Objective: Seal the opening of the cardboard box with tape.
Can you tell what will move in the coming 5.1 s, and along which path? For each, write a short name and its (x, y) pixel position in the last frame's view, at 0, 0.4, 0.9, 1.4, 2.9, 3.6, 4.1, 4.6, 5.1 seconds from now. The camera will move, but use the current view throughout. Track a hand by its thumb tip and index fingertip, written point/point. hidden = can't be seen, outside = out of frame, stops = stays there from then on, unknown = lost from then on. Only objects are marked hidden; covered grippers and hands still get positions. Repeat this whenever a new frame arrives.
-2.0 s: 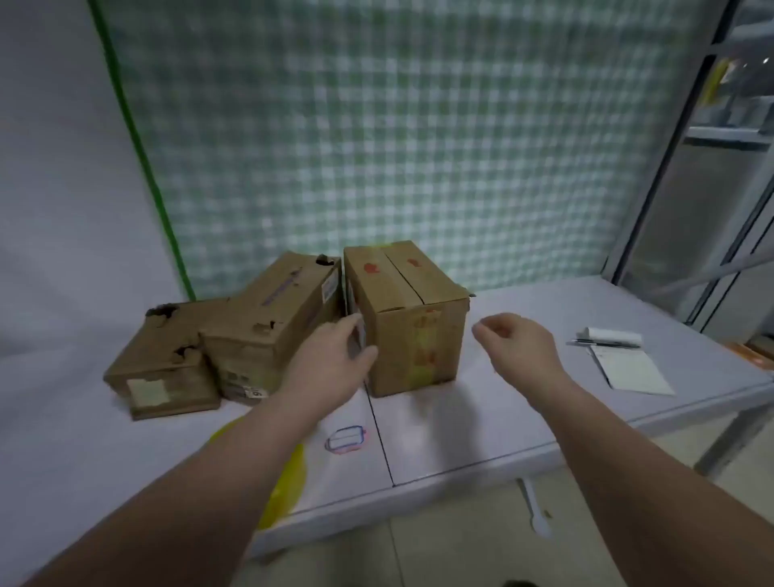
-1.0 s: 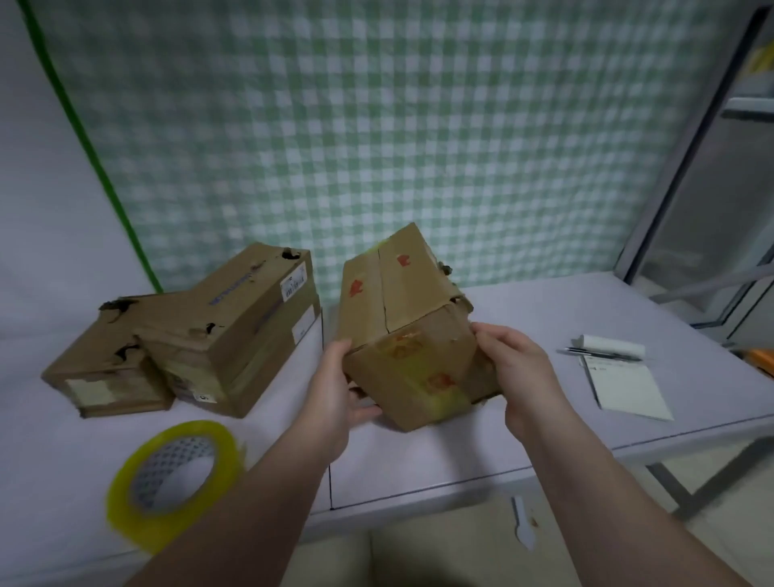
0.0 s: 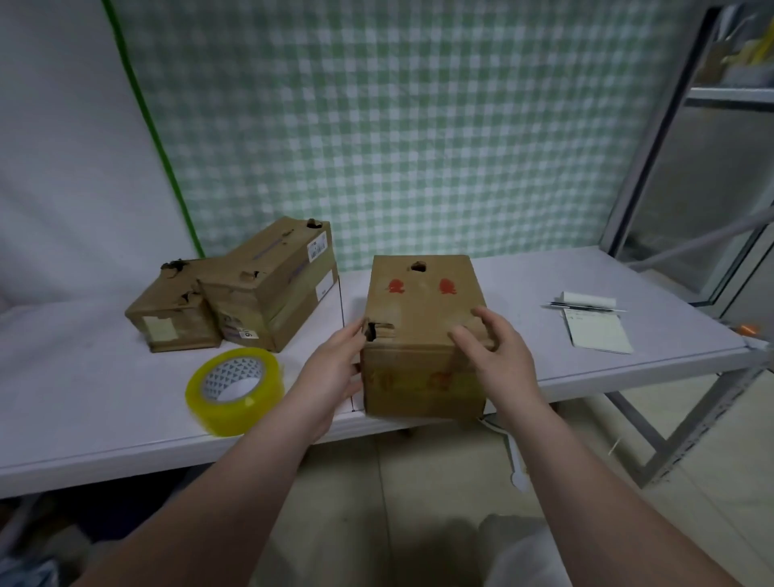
left hand: (369, 332)/(380, 317) (372, 334)/(388, 322) (373, 346)/(378, 335) (377, 330)/(389, 332) (382, 310)/(383, 329) (373, 323)/(367, 343) (363, 315)/(370, 307) (371, 324)/(379, 327) (372, 322)/(381, 319)
right hand: (453, 320)/(471, 302) (394, 324)/(393, 309) (387, 340)/(390, 336) (388, 327)/(387, 317) (385, 318)/(373, 318) (388, 319)/(381, 315) (384, 318)/(381, 316) (383, 322)/(381, 318) (382, 325)/(377, 319)

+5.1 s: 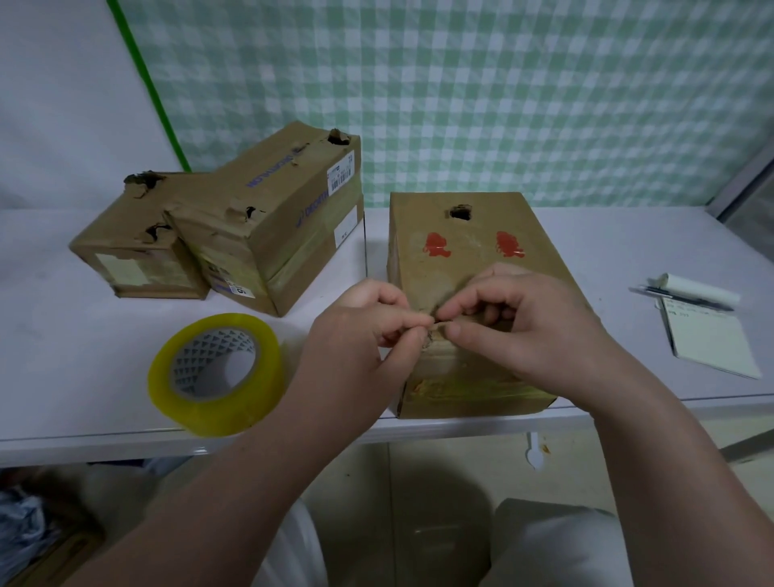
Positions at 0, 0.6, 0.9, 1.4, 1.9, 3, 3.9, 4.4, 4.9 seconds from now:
yellow tape roll: (216, 374) (216, 374) (216, 374) (216, 374) (212, 366) (341, 516) (357, 481) (361, 474) (365, 469)
left hand: (425, 326)/(439, 319) (421, 317)/(434, 315) (417, 310)/(436, 310) (353, 304)/(382, 279) (279, 370)/(268, 306) (332, 389)/(346, 392) (330, 380)/(339, 392) (325, 349)/(334, 367) (336, 376)/(319, 369)
right hand: (440, 330)/(434, 320) (435, 349)/(460, 343) (428, 347)/(459, 342) (433, 313)/(467, 331) (402, 329)/(439, 317) (329, 514)/(383, 504) (342, 466)/(382, 477) (366, 403)/(382, 446) (355, 399)/(378, 450)

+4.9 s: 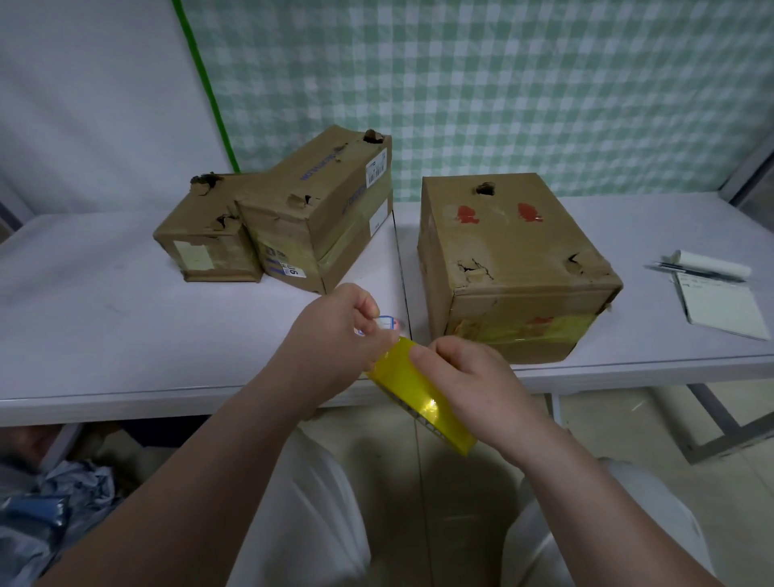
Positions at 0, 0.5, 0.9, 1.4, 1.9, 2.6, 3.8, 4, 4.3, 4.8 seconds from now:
yellow tape roll: (422, 395) (429, 405) (499, 407) (591, 473) (582, 404) (556, 411) (578, 487) (548, 457) (549, 473) (544, 440)
left hand: (391, 326)/(378, 319) (381, 317)/(393, 306) (426, 268)/(428, 235) (422, 139)/(436, 113) (488, 211)/(498, 190) (538, 347)/(557, 313) (499, 260)/(522, 226) (508, 284)/(529, 251) (491, 283)/(519, 262) (481, 238)/(500, 232)
right hand: (410, 342)/(431, 381) (415, 320)/(421, 362) (457, 343)/(448, 353) (499, 392)/(491, 404) (553, 339)/(514, 333) (558, 293)/(474, 333) (482, 380)/(486, 356) (500, 364)/(481, 389) (486, 351)/(474, 392) (482, 340)/(486, 371)

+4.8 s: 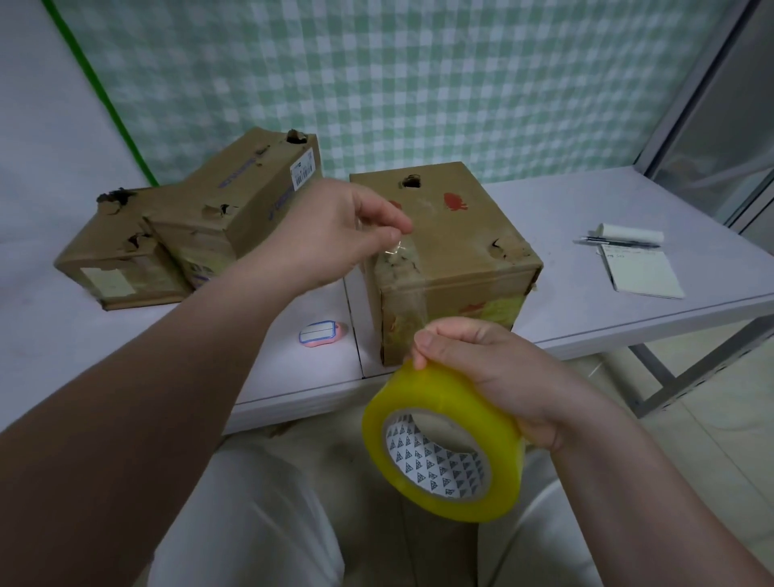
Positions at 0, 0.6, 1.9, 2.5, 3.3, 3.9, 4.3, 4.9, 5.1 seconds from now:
yellow tape roll: (443, 441) (449, 426) (436, 432) (461, 439) (423, 387) (440, 404) (425, 380) (434, 392) (444, 402)
left hand: (400, 233)/(417, 225) (402, 243)/(415, 240) (419, 273)/(408, 230) (415, 311)/(414, 225) (439, 397)/(426, 316) (480, 478)/(459, 333) (440, 418)/(418, 309) (463, 462)/(450, 326) (472, 479)/(464, 333)
right hand: (408, 337)/(412, 368) (409, 330)/(418, 357) (401, 346)/(386, 328) (417, 359)/(417, 373) (437, 337)/(415, 338) (420, 363)/(414, 373) (466, 332)/(419, 345) (470, 358)/(438, 380) (459, 360)/(469, 394)

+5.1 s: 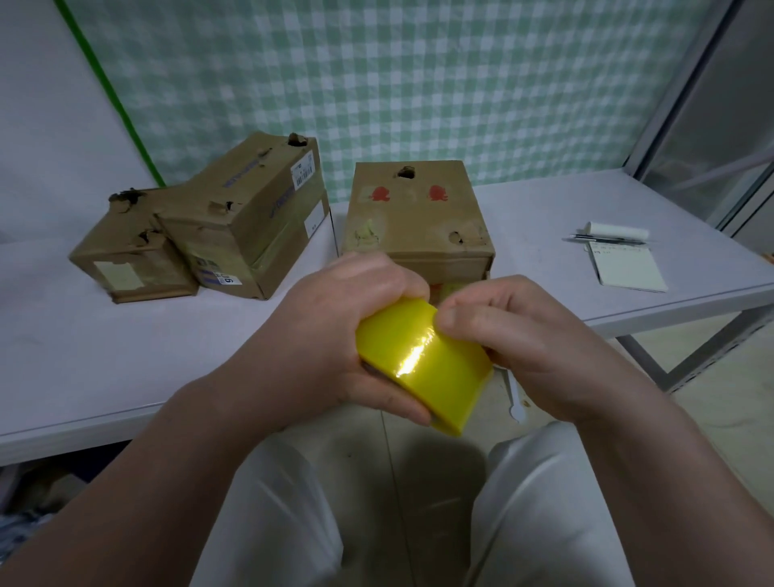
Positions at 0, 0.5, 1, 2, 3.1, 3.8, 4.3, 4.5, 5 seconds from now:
yellow tape roll: (423, 363) (430, 382) (426, 375) (445, 354) (433, 393) (456, 379) (451, 362) stops
left hand: (446, 427)/(442, 305) (452, 450)/(457, 325) (450, 441)/(454, 318) (410, 322)/(426, 288) (381, 270)/(396, 280) (416, 284)/(411, 276) (456, 327)/(440, 282) (451, 306)/(412, 249) (458, 312)/(457, 298)
right hand: (435, 324)/(447, 358) (448, 339)/(480, 375) (428, 329)/(450, 368) (432, 333)/(427, 344) (432, 366)/(417, 375) (424, 342)/(442, 366) (426, 319)/(427, 348) (426, 309)/(420, 338) (444, 308)/(428, 332)

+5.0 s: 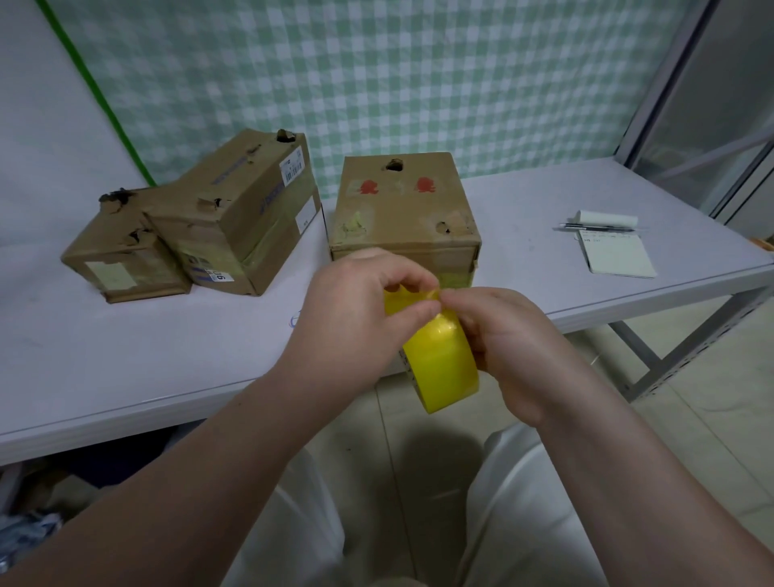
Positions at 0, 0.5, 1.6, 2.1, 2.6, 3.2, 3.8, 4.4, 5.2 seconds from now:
yellow tape roll: (432, 347) (446, 347) (539, 347) (523, 354) (514, 358) (504, 358) (503, 361) (547, 335) (585, 366)
left hand: (441, 299)/(441, 285) (431, 251)/(441, 257) (464, 208)/(455, 219) (460, 240)/(451, 263) (461, 243)/(445, 252) (437, 251)/(444, 244) (446, 253)/(447, 248) (466, 218)/(474, 221) (519, 253)/(530, 268)
right hand: (429, 296)/(414, 320) (423, 322)/(413, 324) (470, 295)/(476, 207) (457, 329)/(449, 230) (453, 343)/(455, 231) (447, 344)/(460, 226) (444, 344)/(451, 227) (532, 305)/(527, 208) (578, 319)/(574, 264)

